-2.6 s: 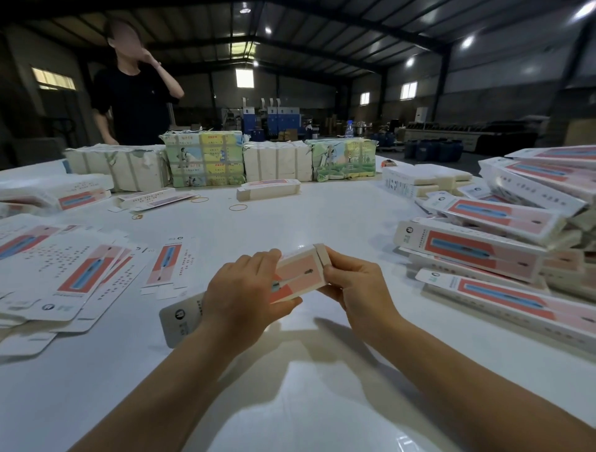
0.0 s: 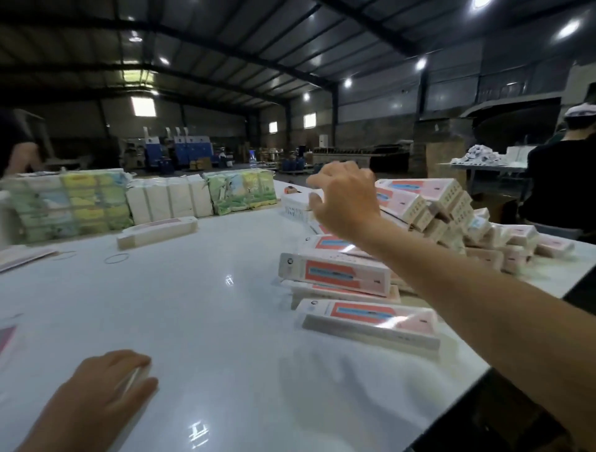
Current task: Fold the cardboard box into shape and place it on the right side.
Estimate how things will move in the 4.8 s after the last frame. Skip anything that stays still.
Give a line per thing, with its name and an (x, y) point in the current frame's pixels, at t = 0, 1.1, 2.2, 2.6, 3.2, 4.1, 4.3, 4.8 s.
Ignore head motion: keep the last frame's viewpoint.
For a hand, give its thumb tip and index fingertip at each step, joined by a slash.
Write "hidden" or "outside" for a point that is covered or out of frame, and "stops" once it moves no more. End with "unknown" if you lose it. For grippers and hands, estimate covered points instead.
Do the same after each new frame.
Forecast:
white and pink toothbrush box: hidden outside (84, 404) (32, 422) (35, 423) (41, 401) (43, 408) (41, 422)
left hand: (152, 388)/(142, 376) outside (180, 395)/(152, 329) (168, 367)/(116, 309) (176, 364)/(139, 322) (160, 365)/(132, 334) (163, 372)/(134, 335) (175, 378)/(142, 327)
right hand: (311, 190)/(309, 178) (225, 357)/(211, 351) (184, 339)/(181, 334) (168, 343)/(164, 315) (152, 357)/(139, 362) (173, 331)/(157, 319) (181, 338)/(161, 336) (186, 336)/(167, 336)

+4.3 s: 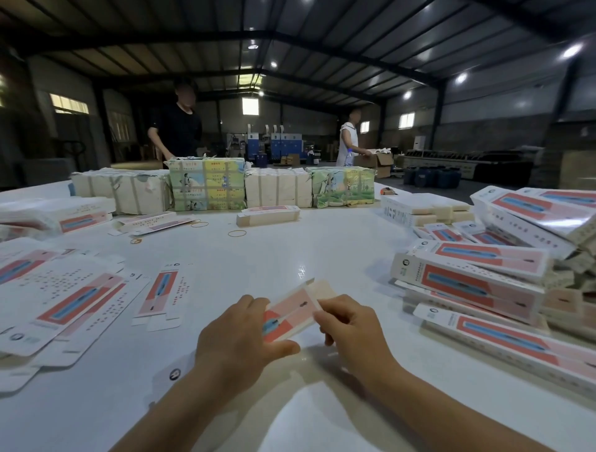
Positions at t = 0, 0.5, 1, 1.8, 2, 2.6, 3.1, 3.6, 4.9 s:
white and pink toothbrush box: (256, 333) (253, 345) (256, 349) (236, 354) (234, 352) (239, 354) (240, 350) (456, 211) hidden
white and pink toothbrush box: (69, 305) (69, 305) (69, 305) (69, 305) (69, 305) (69, 305) (69, 305) hidden (50, 300)
left hand: (302, 335)/(276, 298) (311, 343)/(284, 292) (310, 344)/(285, 301) (309, 334)/(282, 291) (308, 337)/(284, 290) (312, 346)/(280, 302) (301, 349)/(281, 303) (258, 325)/(245, 305) (98, 295)/(38, 290)
right hand: (316, 311)/(303, 304) (319, 310)/(304, 305) (314, 316)/(328, 287) (321, 313)/(308, 299) (322, 316)/(307, 299) (328, 307)/(312, 315) (286, 355)/(280, 284) (454, 229)/(442, 211) (293, 341)/(286, 335)

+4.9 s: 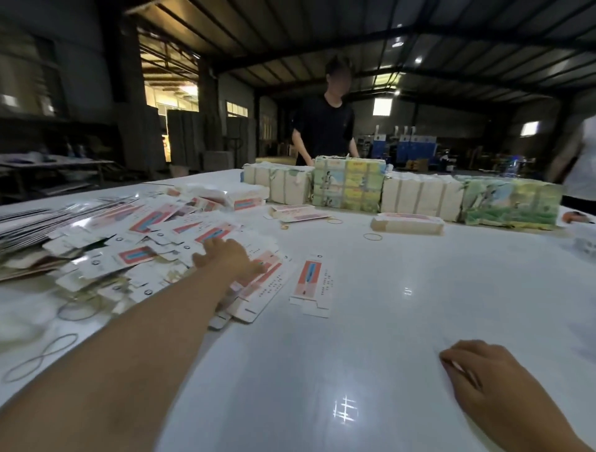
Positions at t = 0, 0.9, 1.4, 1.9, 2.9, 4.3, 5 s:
white and pink toothbrush box: (245, 266) (403, 308) (459, 368) (433, 369) (421, 346) (431, 376) (433, 384)
left hand: (267, 269)/(229, 253) (368, 273)/(374, 276) (448, 360)/(420, 316) (469, 365)/(420, 288) (440, 353)/(413, 315) (460, 388)/(427, 339) (465, 380)/(428, 330)
right hand: (452, 378)/(442, 368) (449, 358)/(433, 348) (495, 349)/(484, 348) (475, 337)/(460, 321) (502, 340)/(497, 320) (475, 365)/(466, 345) (485, 357)/(477, 342)

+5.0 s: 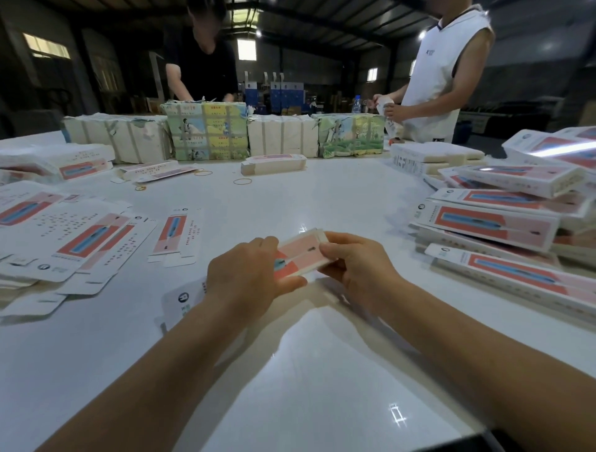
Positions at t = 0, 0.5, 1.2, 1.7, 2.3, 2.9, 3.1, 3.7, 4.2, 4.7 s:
white and pink toothbrush box: (253, 275) (250, 276) (241, 275) (455, 125) hidden hidden hidden hidden (515, 162) (515, 162)
white and pink toothbrush box: (82, 240) (82, 240) (82, 240) (82, 240) (82, 240) (82, 240) (90, 241) (143, 230) (272, 269) (251, 281)
left hand: (306, 271)/(278, 244) (308, 275)/(278, 244) (292, 282)/(264, 265) unknown
right hand: (320, 250)/(313, 240) (331, 250)/(311, 248) (290, 282)/(283, 226) (473, 139)/(476, 118) (526, 129)/(532, 115) (294, 270)/(286, 271) (292, 271)/(286, 272) (287, 269)/(280, 266) (323, 242)/(323, 239) (309, 248)/(303, 252)

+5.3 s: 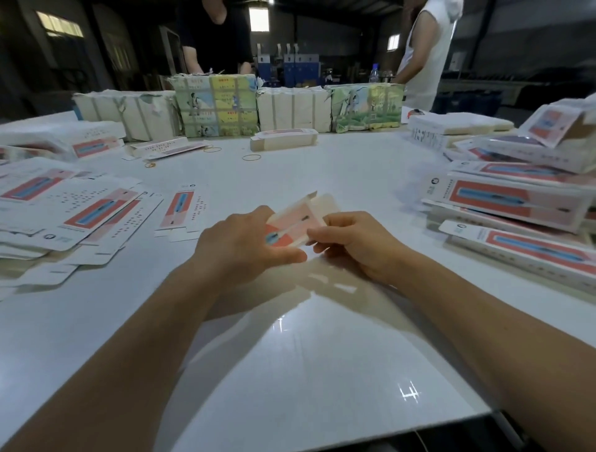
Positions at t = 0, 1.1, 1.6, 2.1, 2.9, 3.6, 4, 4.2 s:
white and pink toothbrush box: (261, 244) (255, 252) (257, 251) (242, 257) (246, 254) (273, 229) (470, 171) (550, 147)
left hand: (304, 252)/(276, 225) (293, 263)/(271, 239) (302, 253)/(283, 218) (306, 251)/(279, 221) (314, 245)/(288, 197) (295, 248)/(277, 205) unknown
right hand: (306, 233)/(309, 239) (326, 240)/(310, 225) (310, 233)/(347, 194) (312, 223)/(309, 240) (330, 221)/(300, 221) (308, 240)/(281, 193) unknown

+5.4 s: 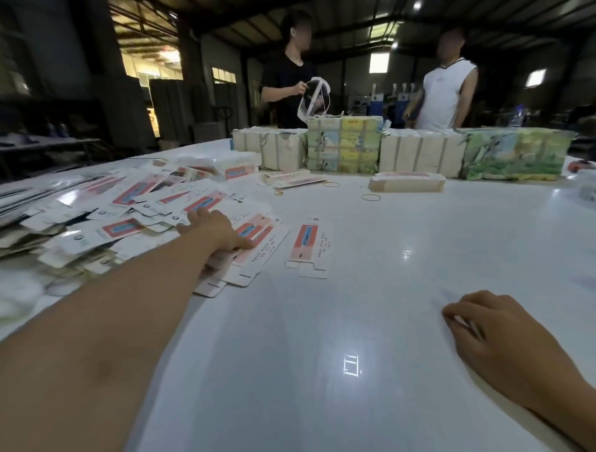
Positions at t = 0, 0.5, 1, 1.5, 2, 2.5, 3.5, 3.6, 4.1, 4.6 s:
white and pink toothbrush box: (238, 237) (277, 238) (429, 334) (413, 322) (413, 319) (408, 312) (417, 315) (417, 318) (415, 314) (406, 322)
left hand: (254, 244)/(213, 228) (287, 219)/(267, 212) (447, 341)/(413, 291) (445, 340)/(420, 285) (448, 322)/(424, 278) (445, 342)/(418, 298) (456, 342)/(418, 277) (462, 346)/(421, 281) (461, 333)/(426, 279) (463, 333)/(428, 280)
right hand: (452, 323)/(442, 319) (448, 317)/(435, 310) (486, 308)/(492, 312) (493, 293)/(485, 304) (474, 284)/(464, 307) (474, 305)/(477, 314) (486, 307)/(474, 289) (489, 313)/(468, 300) (482, 312)/(531, 271) (485, 294)/(474, 317)

